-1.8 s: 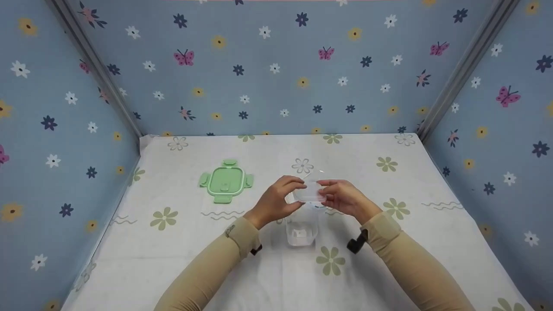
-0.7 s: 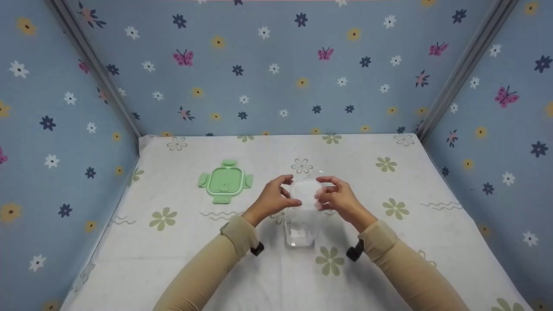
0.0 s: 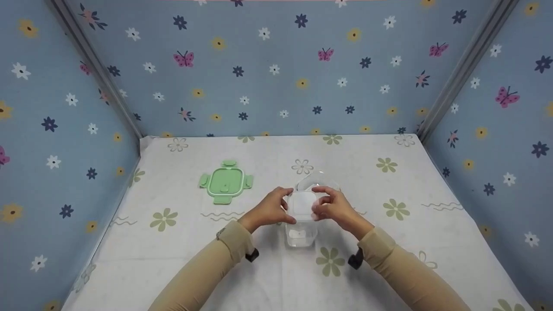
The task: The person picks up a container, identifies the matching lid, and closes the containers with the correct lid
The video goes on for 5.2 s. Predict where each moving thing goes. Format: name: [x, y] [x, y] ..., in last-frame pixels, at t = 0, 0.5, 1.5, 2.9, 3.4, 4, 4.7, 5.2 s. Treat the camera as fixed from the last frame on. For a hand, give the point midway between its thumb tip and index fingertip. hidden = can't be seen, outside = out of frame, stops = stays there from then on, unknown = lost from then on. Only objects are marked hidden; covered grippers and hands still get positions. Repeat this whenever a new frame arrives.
translucent white lid: [302, 205] [302, 207] [301, 217] [300, 222] stops
left hand: [288, 202] [287, 204] [289, 214] [288, 220] stops
right hand: [306, 196] [304, 202] [304, 213] [304, 219] [303, 219] [303, 219] stops

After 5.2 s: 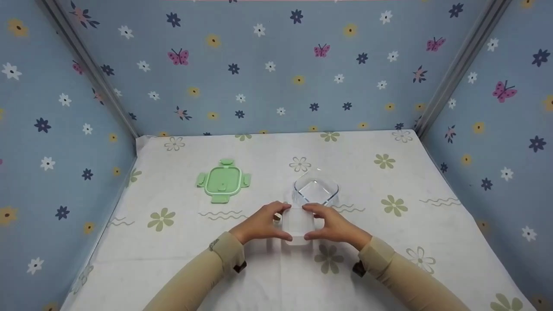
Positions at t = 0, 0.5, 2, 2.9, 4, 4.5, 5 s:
right hand: [296, 218] [298, 217] [298, 217] [302, 216] [304, 210] [305, 211] [303, 217]

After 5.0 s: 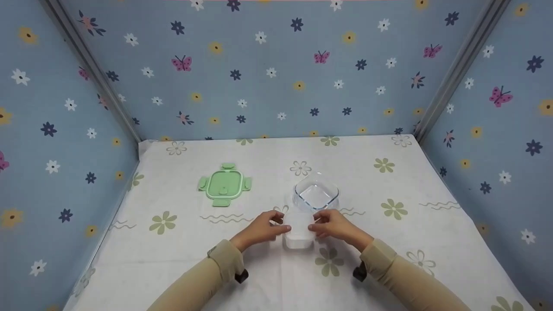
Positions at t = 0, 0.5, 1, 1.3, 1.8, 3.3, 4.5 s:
translucent white lid: [299, 225] [299, 226] [297, 222] [293, 219] [286, 208] [271, 185] [268, 187]
small clear plastic container: [299, 239] [299, 239] [297, 235] [293, 231] [286, 218] [271, 197] [268, 199]
left hand: [282, 219] [282, 224] [280, 219] [277, 213] [269, 202] [256, 182] [253, 185]
right hand: [303, 220] [304, 224] [303, 218] [299, 213] [292, 206] [277, 185] [274, 187]

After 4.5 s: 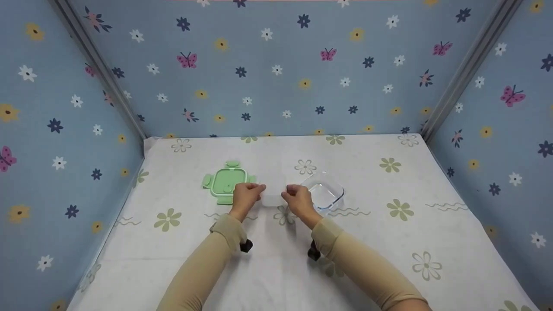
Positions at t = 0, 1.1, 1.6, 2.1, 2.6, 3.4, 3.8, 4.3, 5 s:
left hand: [258, 183] [258, 183] [257, 181] [253, 178] [253, 178] [264, 178] [274, 180] [285, 183] [295, 186]
right hand: [278, 186] [285, 183] [292, 181] [298, 183] [304, 184] [313, 183] [317, 182] [323, 181] [330, 180]

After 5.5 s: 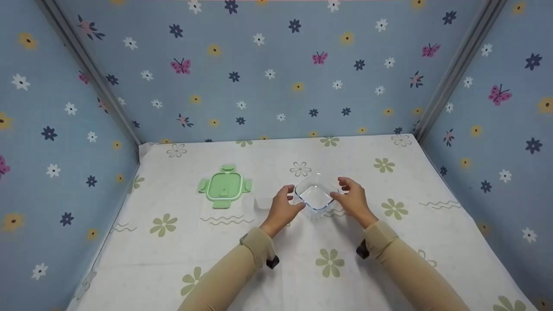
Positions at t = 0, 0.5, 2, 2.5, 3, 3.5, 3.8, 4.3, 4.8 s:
square glass container: [316, 194] [315, 194] [315, 192] [315, 193] [316, 194] [316, 196] [316, 198] [316, 204] [313, 209]
right hand: [328, 182] [329, 183] [327, 186] [326, 186] [327, 185] [329, 188] [330, 191] [330, 197] [328, 204]

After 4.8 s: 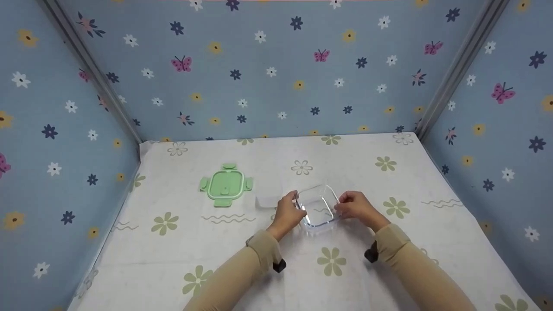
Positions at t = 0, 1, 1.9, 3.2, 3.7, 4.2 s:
square glass container: [316, 208] [309, 214] [305, 220] [301, 229] stops
left hand: [294, 198] [286, 202] [281, 207] [278, 215] stops
right hand: [330, 202] [323, 210] [318, 219] [315, 230] [314, 224] [313, 214]

